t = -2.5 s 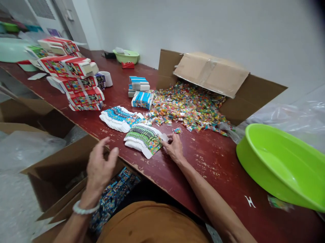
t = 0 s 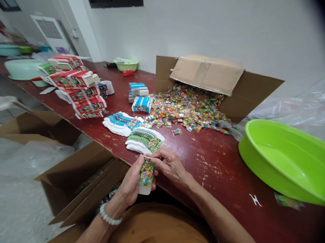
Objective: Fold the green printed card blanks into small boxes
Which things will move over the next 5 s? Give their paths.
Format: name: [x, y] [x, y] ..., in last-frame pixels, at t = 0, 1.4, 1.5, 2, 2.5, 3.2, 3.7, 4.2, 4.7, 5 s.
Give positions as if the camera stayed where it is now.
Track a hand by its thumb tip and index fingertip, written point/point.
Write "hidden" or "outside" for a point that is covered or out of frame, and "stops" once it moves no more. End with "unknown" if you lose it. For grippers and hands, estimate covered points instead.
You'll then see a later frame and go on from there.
green printed card box: [146, 175] [138, 202] [130, 212] [137, 183] [139, 179] [140, 178] [97, 164] hidden hidden hidden
small wrapped candy packet: [177, 132] [176, 131] [174, 134] [141, 166] hidden hidden hidden hidden hidden hidden
left hand: [147, 154]/[154, 158] [138, 197]/[137, 192] [129, 213]/[128, 205] [140, 185]/[145, 172] [143, 163]/[146, 157] [137, 155]/[153, 156] [92, 151]/[97, 148] [151, 150]/[150, 142] [150, 150]/[148, 142] [156, 151]/[157, 144]
right hand: [151, 159]/[152, 163] [175, 131]/[178, 131] [173, 131]/[177, 132] [144, 166]/[146, 165] [143, 167]/[143, 158] [143, 163]/[143, 167] [158, 138]/[157, 137] [169, 132]/[167, 128] [161, 137]/[165, 138] [163, 136]/[166, 137]

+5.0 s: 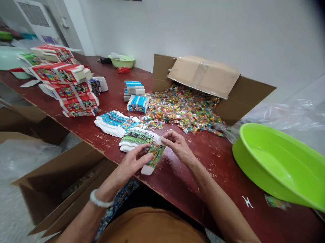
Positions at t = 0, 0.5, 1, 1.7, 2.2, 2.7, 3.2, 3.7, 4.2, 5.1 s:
green printed card box: [154, 155] [150, 160] [153, 175] [153, 161] [151, 172] [150, 174] [151, 171] [154, 202] [136, 179] [142, 182]
small wrapped candy packet: [173, 133] [173, 133] [173, 133] [173, 133] [173, 133] [173, 133] [173, 133] [173, 131] [151, 161] hidden
left hand: [154, 155]/[154, 147] [159, 169]/[157, 177] [165, 172]/[162, 181] [155, 162]/[142, 148] [154, 160]/[152, 158] [148, 153]/[158, 160] [148, 151]/[159, 155] [155, 195]/[154, 188] [141, 184]/[144, 173] [145, 164]/[153, 165]
right hand: [161, 139]/[164, 140] [152, 162]/[152, 158] [153, 176]/[158, 161] [156, 156]/[160, 145] [157, 157]/[158, 153] [156, 157]/[155, 161] [156, 158]/[156, 164] [172, 133]/[174, 134] [155, 158]/[152, 159] [151, 169]/[147, 161]

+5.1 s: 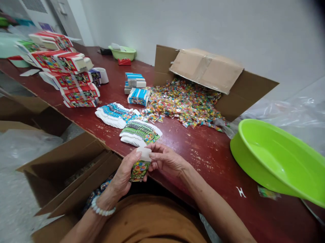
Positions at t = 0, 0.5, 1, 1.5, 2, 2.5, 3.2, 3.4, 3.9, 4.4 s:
green printed card box: [151, 138] [151, 138] [151, 138] [151, 138] [152, 162] [146, 166] [150, 167] [146, 158] [149, 157] [147, 162]
left hand: [144, 152]/[151, 154] [137, 144]/[149, 146] [143, 149]/[149, 145] [82, 138]/[74, 135] [158, 158]/[162, 168] [156, 163]/[158, 168] [158, 182]/[163, 169] [157, 166]/[157, 159] [154, 158]/[144, 146] [150, 154]/[146, 152]
right hand: [149, 156]/[146, 150] [143, 155]/[146, 156] [143, 160]/[141, 160] [153, 137]/[159, 132] [158, 142]/[158, 139] [155, 159]/[157, 160] [153, 182]/[140, 154] [151, 161]/[151, 135] [154, 151]/[154, 146] [153, 148]/[156, 149]

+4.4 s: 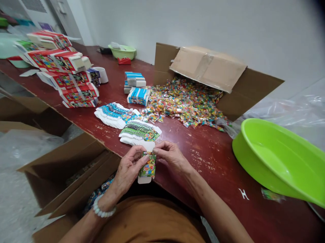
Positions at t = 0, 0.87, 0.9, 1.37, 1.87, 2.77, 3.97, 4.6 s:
green printed card box: [147, 164] [146, 165] [146, 165] [146, 167] [145, 172] [131, 184] [145, 165] [142, 169]
left hand: [150, 157]/[146, 154] [143, 148]/[155, 152] [142, 148]/[155, 152] [146, 150]/[157, 153] [149, 159]/[149, 154] [130, 184]/[130, 183] [147, 149]/[153, 151] [142, 146]/[152, 147]
right hand: [153, 151]/[156, 151] [150, 152]/[149, 152] [151, 151]/[149, 151] [150, 153]/[153, 156] [154, 137]/[149, 135] [165, 126]/[164, 126] [152, 147]/[152, 144] [148, 159]/[142, 157]

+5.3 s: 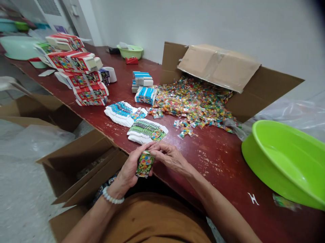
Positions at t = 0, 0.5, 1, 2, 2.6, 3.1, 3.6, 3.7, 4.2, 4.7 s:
green printed card box: [145, 164] [84, 140] hidden hidden hidden hidden hidden hidden hidden hidden
green printed card box: [158, 135] [158, 135] [157, 134] [150, 173] [154, 156] [152, 164] [149, 165] [150, 162] [153, 166] [135, 195]
left hand: [148, 145]/[156, 144] [86, 132]/[84, 128] [138, 141]/[134, 130] [164, 182]/[157, 184] [155, 156]/[145, 143] [152, 152]/[152, 150] [151, 146]/[159, 151] [149, 143]/[160, 152] [158, 150]/[159, 145] [137, 198]/[138, 186]
right hand: [150, 154]/[150, 157] [168, 131]/[169, 128] [163, 128]/[170, 130] [155, 174]/[155, 165] [157, 148]/[160, 148] [157, 148]/[159, 149] [155, 150]/[154, 153] [154, 148]/[155, 147] [161, 150]/[157, 152] [189, 129]/[186, 128]

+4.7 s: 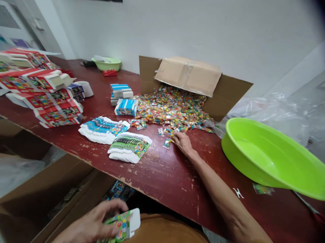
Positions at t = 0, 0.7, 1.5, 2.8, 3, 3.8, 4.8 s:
green printed card box: [122, 226] [135, 189] [135, 189] hidden hidden hidden hidden
green printed card box: [141, 148] [141, 148] [141, 148] [141, 148] [140, 160] [138, 184] [132, 171]
left hand: [122, 230]/[125, 214] [140, 175]/[144, 173] [129, 162]/[147, 161] [103, 162]/[98, 154] [126, 161]/[125, 151] [148, 182]/[153, 184] [143, 170]/[140, 168]
right hand: [174, 137]/[171, 136] [147, 164]/[147, 162] [137, 176]/[138, 178] [144, 146]/[151, 142] [148, 146]/[153, 146] [146, 174]/[143, 169] [139, 159]/[144, 164]

